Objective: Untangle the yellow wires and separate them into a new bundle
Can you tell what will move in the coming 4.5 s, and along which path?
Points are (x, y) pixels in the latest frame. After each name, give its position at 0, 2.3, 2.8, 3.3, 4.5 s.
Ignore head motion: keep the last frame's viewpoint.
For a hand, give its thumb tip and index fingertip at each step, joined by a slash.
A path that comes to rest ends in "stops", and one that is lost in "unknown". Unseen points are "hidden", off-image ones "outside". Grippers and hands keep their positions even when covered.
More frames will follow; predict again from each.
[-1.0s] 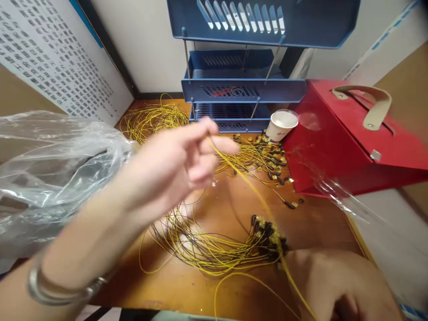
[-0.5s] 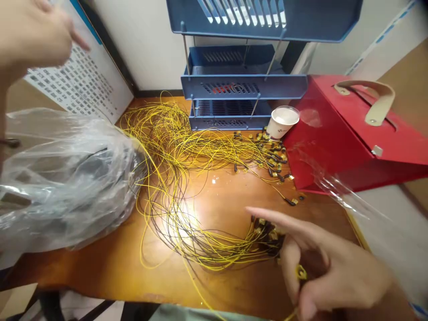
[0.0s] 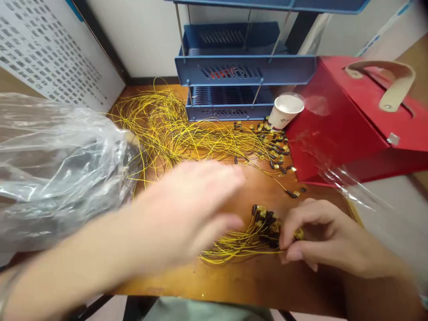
yellow wire with black and yellow end piece: hidden (238, 160) (241, 175) (241, 178) (212, 195)
left hand: (230, 204)/(231, 171) (240, 166)/(237, 174) (244, 191)/(245, 193) (252, 190)/(245, 193) (222, 145)/(227, 154)

